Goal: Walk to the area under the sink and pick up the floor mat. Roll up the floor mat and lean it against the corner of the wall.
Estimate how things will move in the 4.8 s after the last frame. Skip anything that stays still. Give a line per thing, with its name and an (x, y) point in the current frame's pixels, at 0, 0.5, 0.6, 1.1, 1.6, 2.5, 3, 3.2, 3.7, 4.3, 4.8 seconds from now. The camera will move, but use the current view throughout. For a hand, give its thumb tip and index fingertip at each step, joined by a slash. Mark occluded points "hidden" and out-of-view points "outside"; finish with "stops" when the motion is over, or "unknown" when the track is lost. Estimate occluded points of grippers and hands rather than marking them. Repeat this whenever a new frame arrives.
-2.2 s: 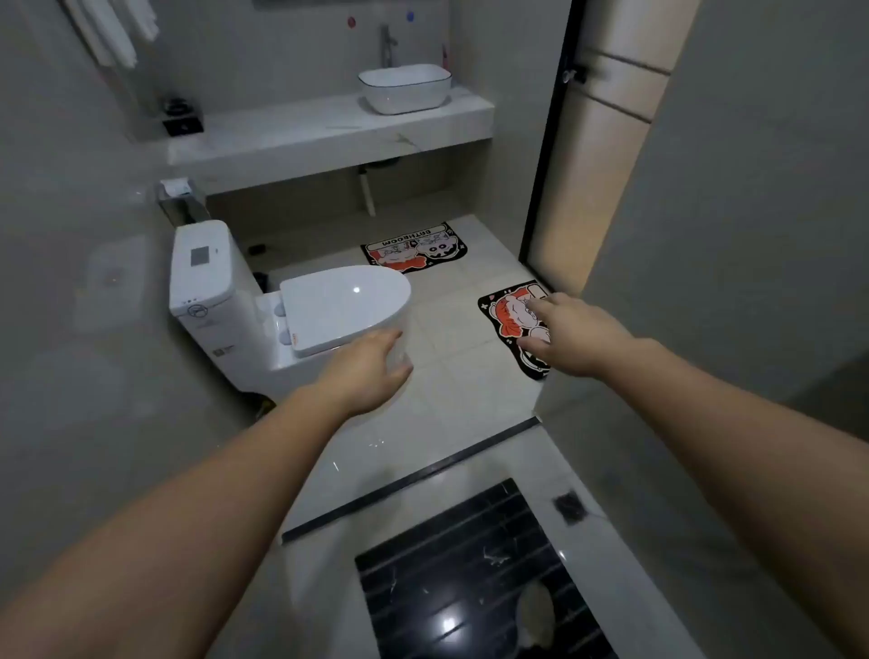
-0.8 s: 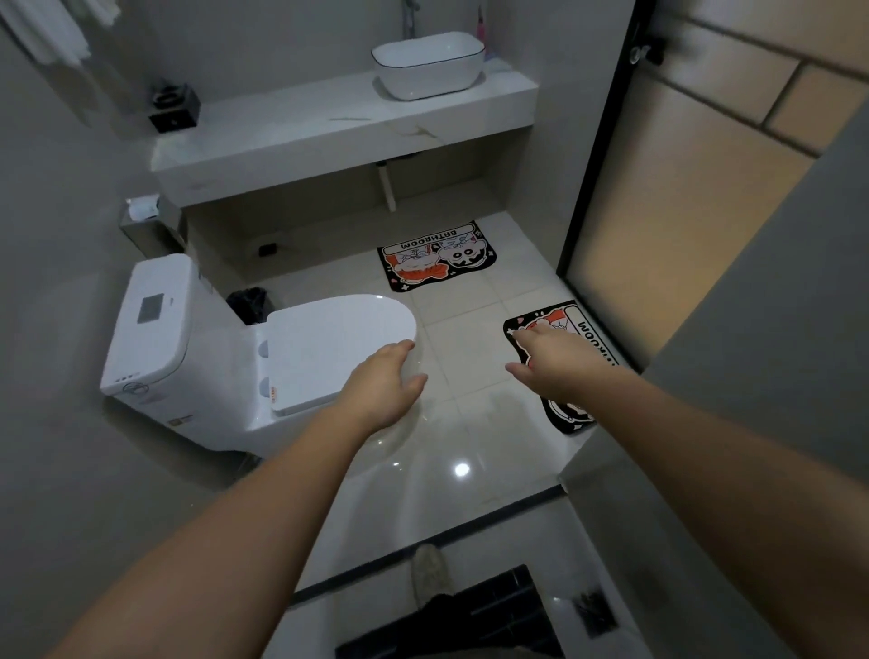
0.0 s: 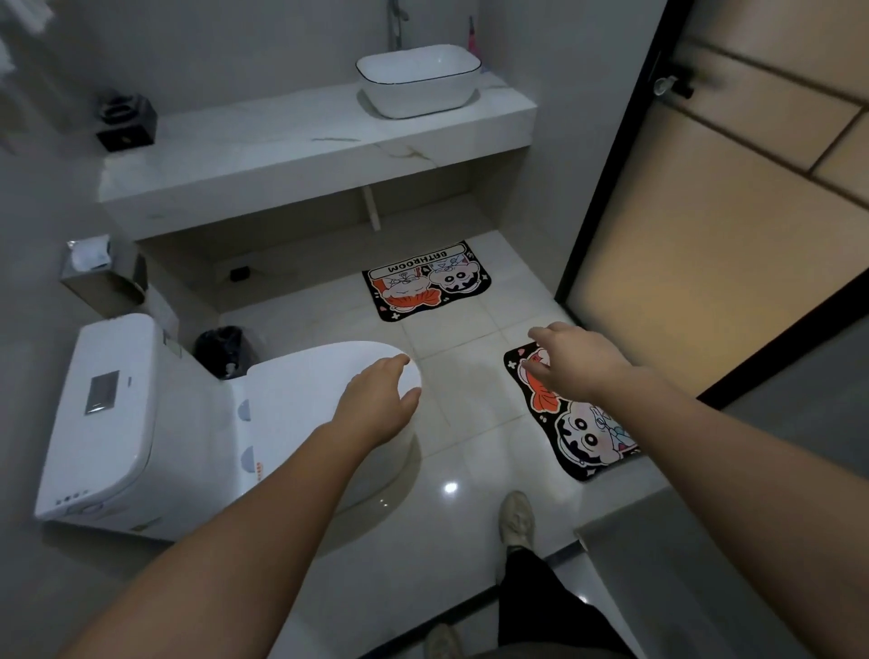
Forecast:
left hand: (418, 386)/(405, 353) (453, 285)/(438, 263) (460, 269)/(445, 248) (451, 234)/(437, 219) (414, 196)/(406, 186) (416, 159)/(409, 157) (405, 149)/(399, 147) (391, 149)/(387, 147) (395, 180)/(396, 178) (426, 245)/(428, 239) (435, 255)/(436, 248)
right hand: (522, 357)/(534, 337) (533, 262)/(537, 250) (540, 245)/(541, 233) (525, 220)/(526, 212) (486, 179)/(489, 175) (473, 146)/(473, 149) (457, 141)/(457, 144) (447, 147)/(450, 151) (448, 176)/(451, 181) (464, 246)/(466, 248) (468, 255)/(472, 256)

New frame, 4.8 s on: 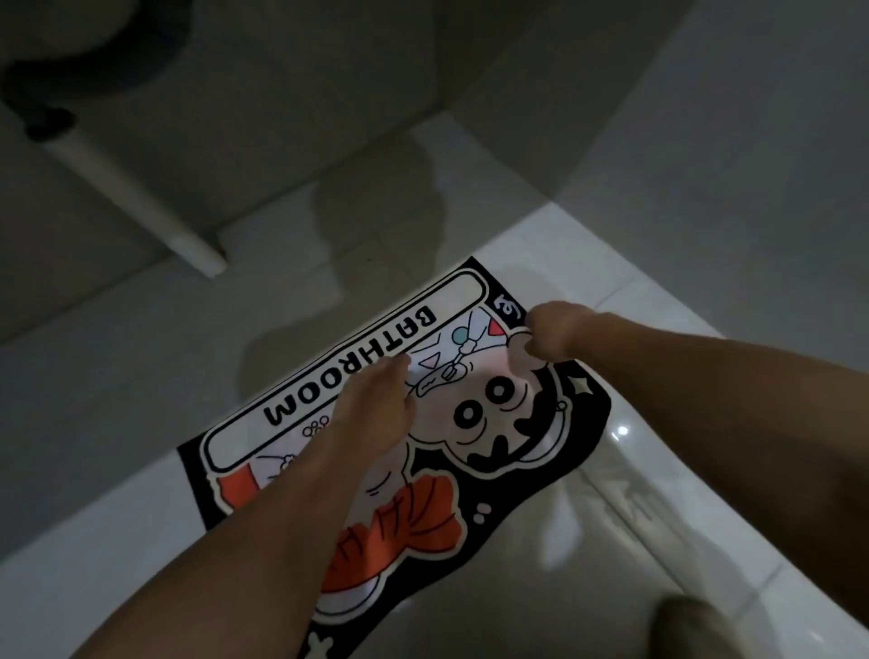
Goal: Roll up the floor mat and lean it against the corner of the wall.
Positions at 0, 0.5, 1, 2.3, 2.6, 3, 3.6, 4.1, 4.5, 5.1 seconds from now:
cartoon bathroom floor mat: (407, 446) (407, 446) (399, 440) (390, 424) (388, 442) (396, 449) (399, 426) (408, 425) stops
left hand: (411, 389)/(406, 350) (412, 378)/(411, 337) (387, 357)/(384, 306) (280, 318)/(298, 315) (265, 350)/(295, 348) (307, 348)/(303, 338) (292, 344)/(286, 329) (269, 316)/(292, 302) (307, 314)/(302, 306) (319, 315)/(316, 295)
right hand: (529, 347)/(537, 339) (529, 353)/(537, 353) (498, 340)/(497, 326) (412, 272)/(387, 252) (425, 304)/(381, 270) (451, 305)/(382, 269) (451, 299)/(447, 288) (426, 291)/(368, 231) (431, 275)/(377, 210) (435, 300)/(384, 231)

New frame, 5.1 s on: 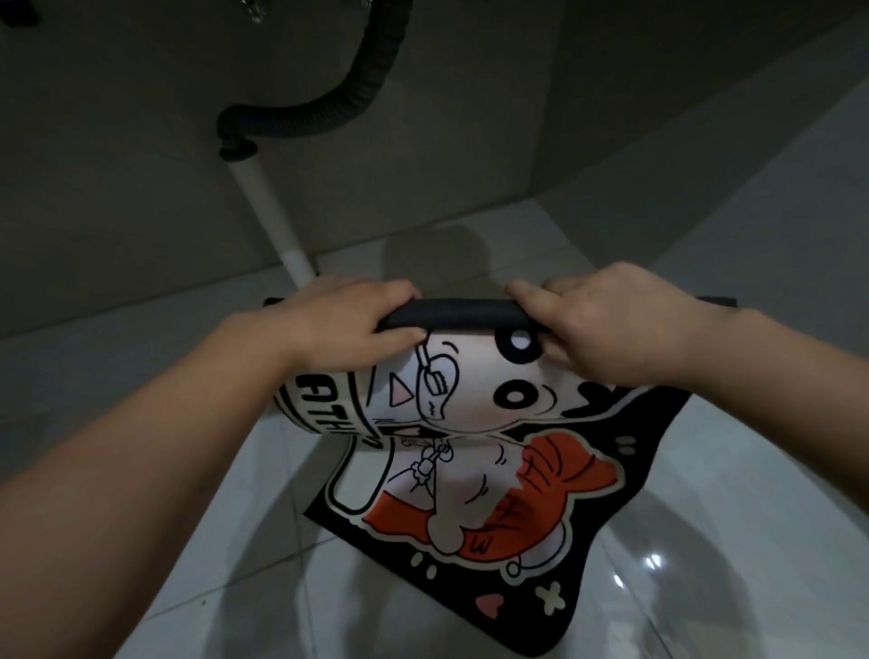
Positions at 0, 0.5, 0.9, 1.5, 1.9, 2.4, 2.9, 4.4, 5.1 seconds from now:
cartoon bathroom floor mat: (475, 442) (477, 431) (485, 377) (462, 334) (462, 337) (464, 380) (491, 321) (468, 352) (465, 336)
left hand: (424, 325)/(423, 310) (399, 306)/(405, 293) (435, 236)/(427, 230) (465, 250)/(445, 246) (460, 258)/(443, 237) (445, 272)/(443, 246) (456, 275)/(461, 246) (442, 289)/(445, 262) (439, 334)/(436, 311)
right hand: (529, 332)/(496, 269) (543, 311)/(546, 287) (533, 226)/(511, 193) (539, 253)/(543, 215) (510, 270)/(510, 258) (491, 258)/(480, 221) (504, 288)/(513, 277) (488, 324)/(489, 291) (503, 308)/(497, 278)

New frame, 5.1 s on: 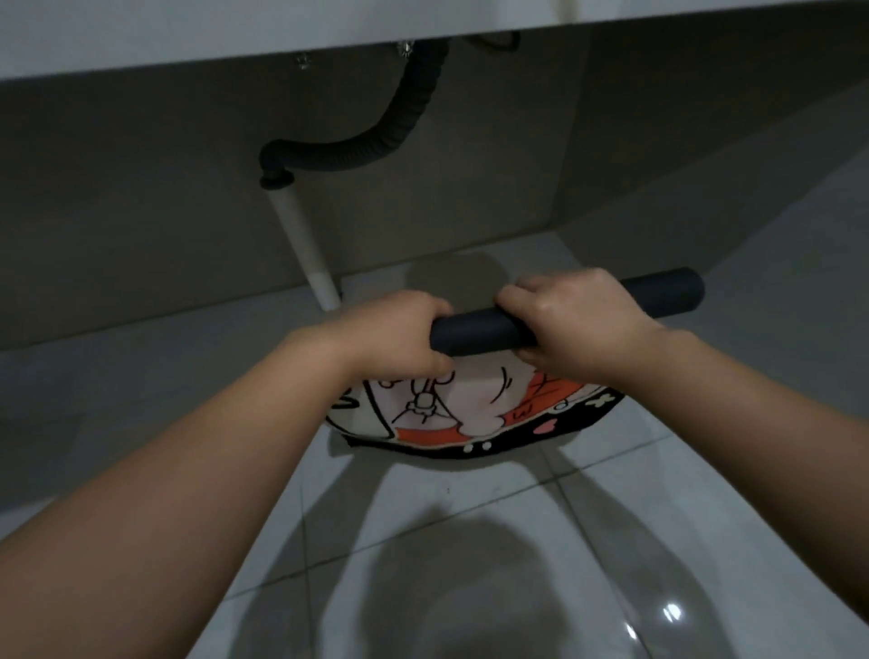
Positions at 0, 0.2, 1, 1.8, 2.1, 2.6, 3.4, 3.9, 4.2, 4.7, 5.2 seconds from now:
cartoon bathroom floor mat: (478, 367) (479, 383) (478, 388) (473, 369) (489, 364) (469, 361) (465, 361) (526, 356) (585, 355) (588, 429) (668, 415)
left hand: (453, 363)/(452, 341) (472, 347)/(471, 319) (455, 358)/(461, 338) (447, 348)/(439, 324) (467, 380)/(449, 337) (445, 361)/(440, 332) (456, 373)/(445, 339) (501, 407)/(488, 372) (565, 423)/(541, 376) (578, 478)/(558, 440) (579, 445)/(598, 411)
right hand: (515, 342)/(511, 313) (485, 371)/(488, 307) (494, 394)/(487, 307) (504, 390)/(503, 347) (509, 359)/(514, 330) (504, 388)/(499, 353) (517, 389)/(505, 348) (518, 372)/(517, 325) (555, 228)/(553, 226) (509, 324)/(502, 330) (705, 444)/(687, 417)

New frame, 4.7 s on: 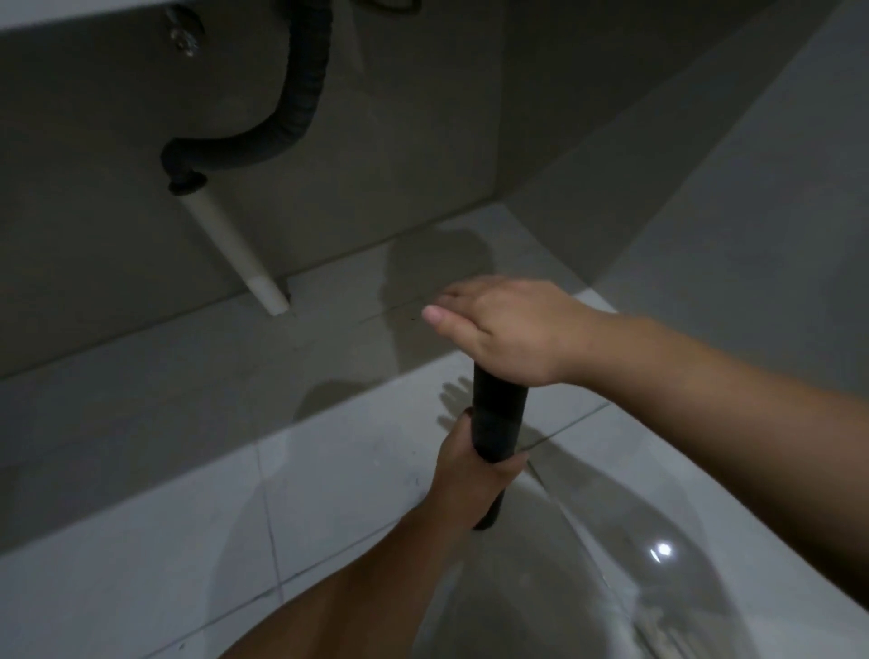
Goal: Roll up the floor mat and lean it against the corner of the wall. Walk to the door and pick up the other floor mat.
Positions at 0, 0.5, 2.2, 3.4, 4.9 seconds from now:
cartoon bathroom floor mat: (498, 414) (582, 386) (623, 254) (692, 308) hidden
left hand: (528, 454)/(505, 419) (525, 421)/(542, 383) (617, 310)/(607, 316) outside unknown
right hand: (417, 312)/(424, 316) (640, 403)/(622, 378) (625, 335)/(624, 323) outside unknown

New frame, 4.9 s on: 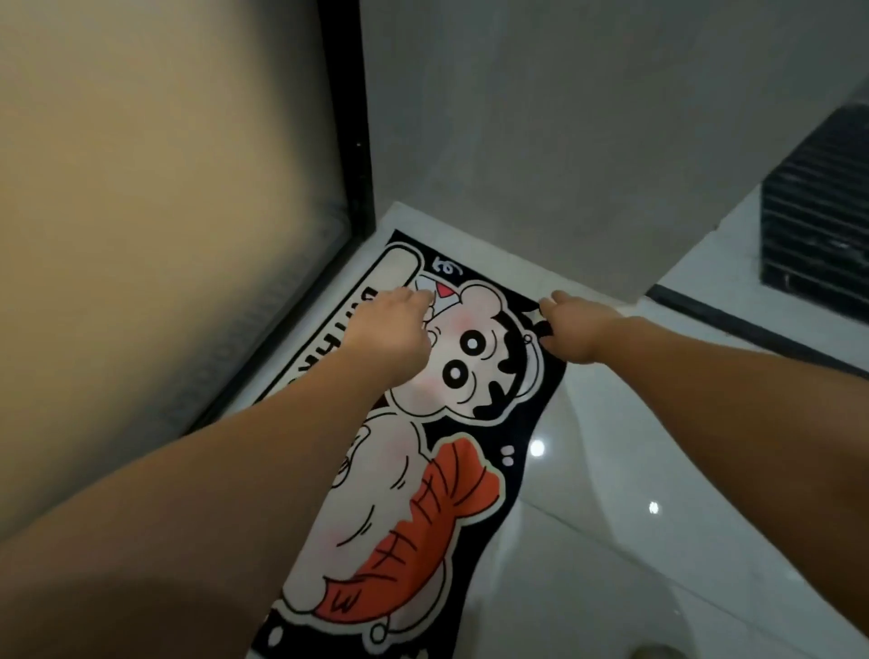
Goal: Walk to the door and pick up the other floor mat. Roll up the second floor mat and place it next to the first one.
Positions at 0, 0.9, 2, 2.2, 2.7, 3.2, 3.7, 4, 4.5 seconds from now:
cartoon bathroom floor mat: (407, 455) (404, 435) (455, 412) (466, 428) (468, 437) (455, 422) (450, 421) (462, 425) (449, 422)
left hand: (422, 323)/(426, 287) (421, 310)/(424, 278) (338, 246)/(340, 237) (359, 268)/(374, 251) (365, 269)/(374, 242) (360, 268)/(345, 242) (336, 258)/(363, 260) (382, 269)/(362, 247) (357, 258)/(371, 234)
right hand: (539, 335)/(543, 308) (513, 310)/(507, 303) (536, 229)/(472, 188) (562, 234)/(497, 188) (573, 265)/(509, 203) (541, 231)/(546, 219) (554, 241)/(548, 236) (528, 290)/(483, 184) (525, 253)/(527, 237)

